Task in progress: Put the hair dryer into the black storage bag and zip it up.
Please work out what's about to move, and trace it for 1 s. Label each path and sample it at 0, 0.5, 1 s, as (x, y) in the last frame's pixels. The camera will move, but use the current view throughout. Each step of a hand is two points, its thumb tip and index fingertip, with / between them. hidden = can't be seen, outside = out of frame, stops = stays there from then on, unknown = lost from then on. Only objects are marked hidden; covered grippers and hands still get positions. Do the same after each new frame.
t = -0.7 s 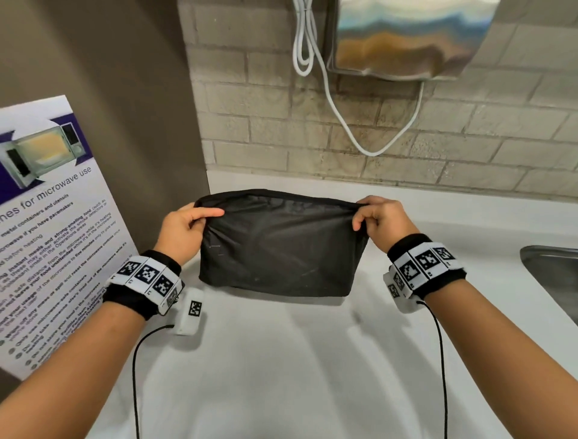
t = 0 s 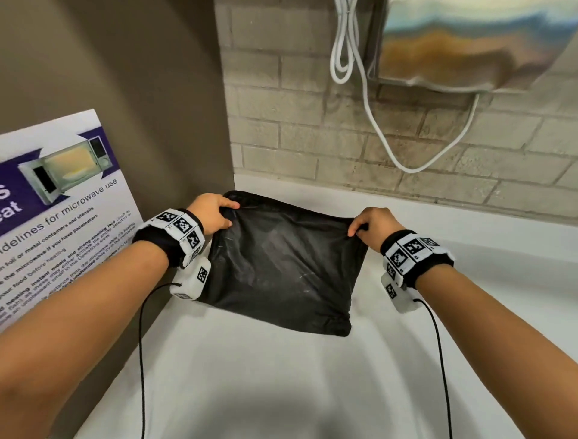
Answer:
black storage bag: (283, 264) (280, 239) (275, 237)
left hand: (230, 225)/(237, 206) (249, 203)/(238, 203) (243, 205)/(235, 188)
right hand: (365, 228)/(350, 236) (335, 210)/(326, 206) (324, 219)/(318, 207)

